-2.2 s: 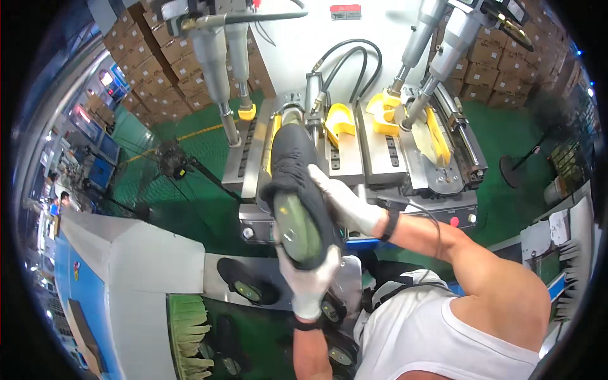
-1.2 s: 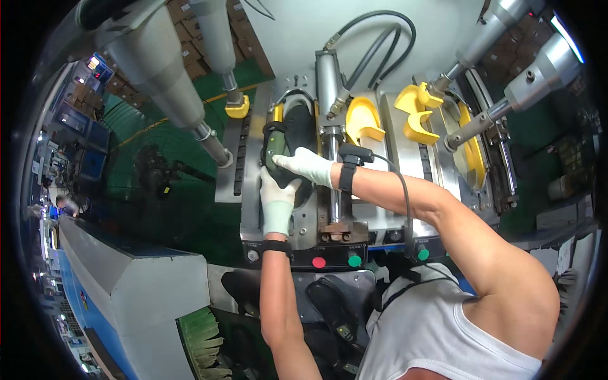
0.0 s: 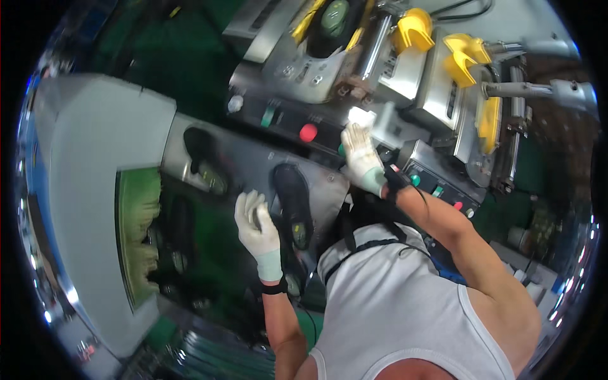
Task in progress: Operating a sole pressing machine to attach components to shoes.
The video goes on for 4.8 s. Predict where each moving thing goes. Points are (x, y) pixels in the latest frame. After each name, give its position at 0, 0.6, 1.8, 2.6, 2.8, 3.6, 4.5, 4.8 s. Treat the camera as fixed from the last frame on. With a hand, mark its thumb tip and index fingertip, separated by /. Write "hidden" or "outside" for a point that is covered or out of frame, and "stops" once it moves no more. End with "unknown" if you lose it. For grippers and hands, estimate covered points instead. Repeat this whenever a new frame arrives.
black shoe on green last: (293, 204) (293, 204) (297, 204) (452, 317) (470, 341) (472, 349) stops
black shoe on green last: hidden (260, 329) (258, 326) (418, 310) (470, 327) (502, 318) stops
left hand: (259, 207)/(243, 194) (312, 304)/(302, 303) (265, 325)/(259, 327) (395, 301)/(402, 284) (453, 317)/(464, 305) (440, 284)/(443, 270) (203, 246)/(185, 243) (201, 252)/(188, 250)
right hand: (348, 159)/(345, 130) (325, 222)/(326, 197) (302, 213)/(322, 193) (440, 329)/(442, 311) (458, 343)/(464, 339) (467, 294)/(469, 287) (367, 255)/(373, 246) (344, 262)/(351, 252)

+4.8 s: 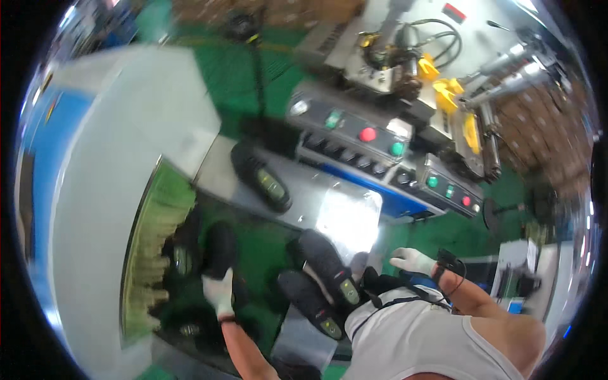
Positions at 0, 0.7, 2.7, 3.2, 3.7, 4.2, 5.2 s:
black shoe on green last: (378, 54) (378, 54) (378, 54) (378, 54) (378, 54) (378, 54) (394, 51)
black shoe on green last: (221, 255) (306, 287) (398, 227) (406, 213) (418, 156) (467, 110) (459, 130)
left hand: (231, 269)/(212, 269) (265, 312)/(263, 277) (367, 229)/(379, 218) (378, 231)/(365, 219) (428, 223)/(397, 196) (383, 91)/(380, 76) (376, 28)/(371, 36)
right hand: (392, 261)/(393, 256) (362, 268)/(334, 263) (426, 212)/(400, 203) (419, 175)/(407, 185) (416, 148)/(405, 145) (479, 105)/(468, 111) (487, 121)/(475, 130)

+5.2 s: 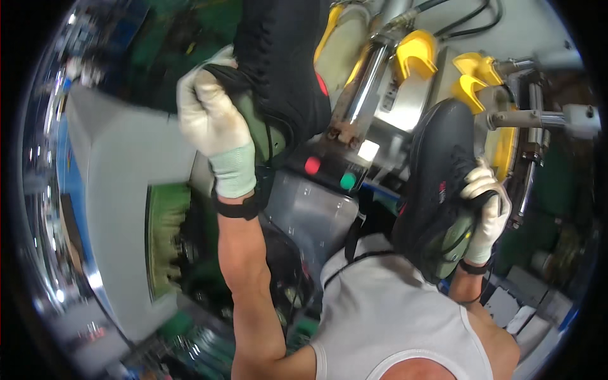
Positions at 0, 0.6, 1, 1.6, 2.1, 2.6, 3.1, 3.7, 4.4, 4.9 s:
black shoe on green last: (275, 81) (252, 319) (259, 317) hidden hidden hidden hidden (252, 321) (262, 313) (263, 314)
black shoe on green last: (439, 190) (380, 234) (303, 252) (327, 54) (334, 44) (336, 48) (344, 52) (311, 62) stops
left hand: (209, 75)/(229, 72) (248, 320)/(252, 320) (270, 311)/(266, 308) (334, 93)/(298, 61) (336, 77)/(311, 50) (327, 65)/(323, 44) (337, 87)/(323, 71) (307, 287)/(294, 278) (301, 320)/(277, 324) (281, 325)/(268, 324)
right hand: (493, 199)/(470, 196) (458, 189)/(430, 186) (361, 197)/(345, 196) (324, 12)/(324, 26) (329, 10)/(335, 24) (325, 17)/(337, 13) (326, 40)/(335, 30) (361, 188)/(347, 160) (290, 280)/(309, 256) (307, 273)/(320, 253)

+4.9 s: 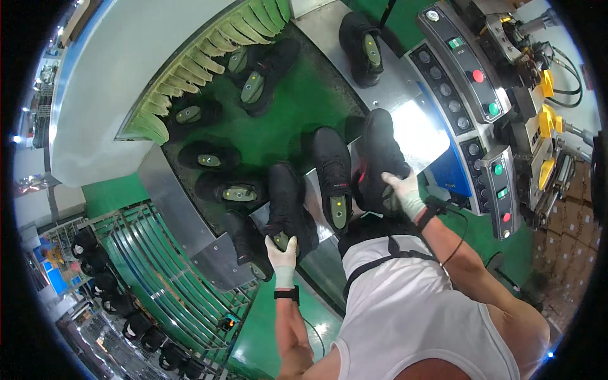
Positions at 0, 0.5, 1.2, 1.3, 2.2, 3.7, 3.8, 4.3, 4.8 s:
black shoe on green last: (288, 209) (313, 186) (486, 313) (488, 330) (479, 351) stops
black shoe on green last: (382, 161) (456, 209) (456, 369) (448, 377) stops
black shoe on green last: (267, 75) (267, 75) (267, 75) (267, 75) (267, 75) (359, 141) (435, 140) (525, 161) (521, 141)
left hand: (294, 238)/(271, 232) (286, 219)/(271, 203) (493, 306)/(498, 293) (496, 322)/(502, 311) (456, 254)/(465, 236) (426, 128)/(412, 125) (508, 152)/(505, 148) (564, 189)/(562, 184) (557, 156)/(554, 152)
right hand: (384, 176)/(398, 164) (453, 222)/(446, 224) (446, 364)/(441, 364) (442, 373)/(432, 376) (469, 284)/(470, 279) (423, 224)/(450, 163) (471, 229)/(510, 195) (541, 192)/(550, 204) (542, 157)/(548, 169)

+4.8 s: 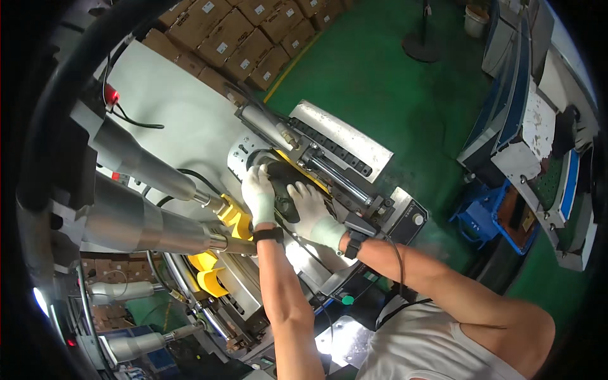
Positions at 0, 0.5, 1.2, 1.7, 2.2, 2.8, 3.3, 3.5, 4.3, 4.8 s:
black shoe on green last: (288, 190) (284, 200) (290, 196) (287, 205) (288, 204) hidden hidden hidden (274, 203) (274, 203)
black shoe on green last: hidden hidden hidden hidden outside outside outside outside outside (273, 327)
left hand: (261, 167)/(261, 171) (317, 316)/(307, 308) (374, 348)/(367, 344) (375, 339)/(372, 335) (375, 341)/(368, 338) outside outside outside outside (209, 315)/(200, 311)
right hand: (287, 219)/(291, 185) (288, 206)/(293, 182) (290, 184)/(284, 161) (290, 186)/(280, 171) (307, 190)/(298, 176) (360, 284)/(335, 280) (382, 336)/(369, 325) (367, 366)/(355, 354) outside (298, 303)/(288, 302)

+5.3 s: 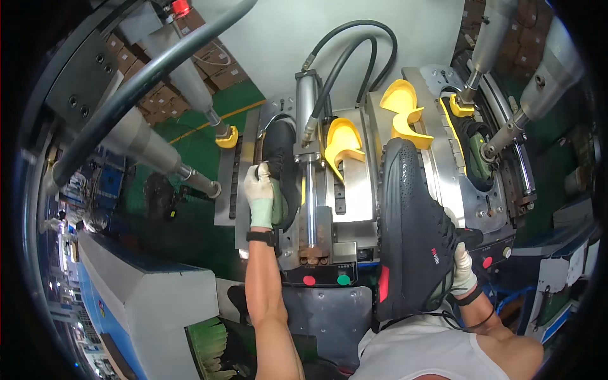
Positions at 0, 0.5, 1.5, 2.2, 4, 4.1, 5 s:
black shoe on green last: (279, 171) (256, 321) (331, 352) (331, 352) (331, 352) (331, 352) (339, 373)
black shoe on green last: (328, 376) (328, 376) (328, 376) (328, 376) (328, 376) (328, 376) (320, 347)
black shoe on green last: (413, 233) (325, 254) (276, 177) (277, 172) (261, 249) (261, 249) hidden
left hand: (265, 163)/(265, 165) (231, 359)/(245, 349) (294, 206)/(262, 188) (289, 192)/(260, 180) outside outside (329, 367)/(317, 358)
right hand: (469, 244)/(440, 216) (395, 265)/(381, 225) (262, 151)/(270, 150) (261, 148)/(272, 140) (347, 350)/(333, 330) (344, 379)/(330, 363) outside

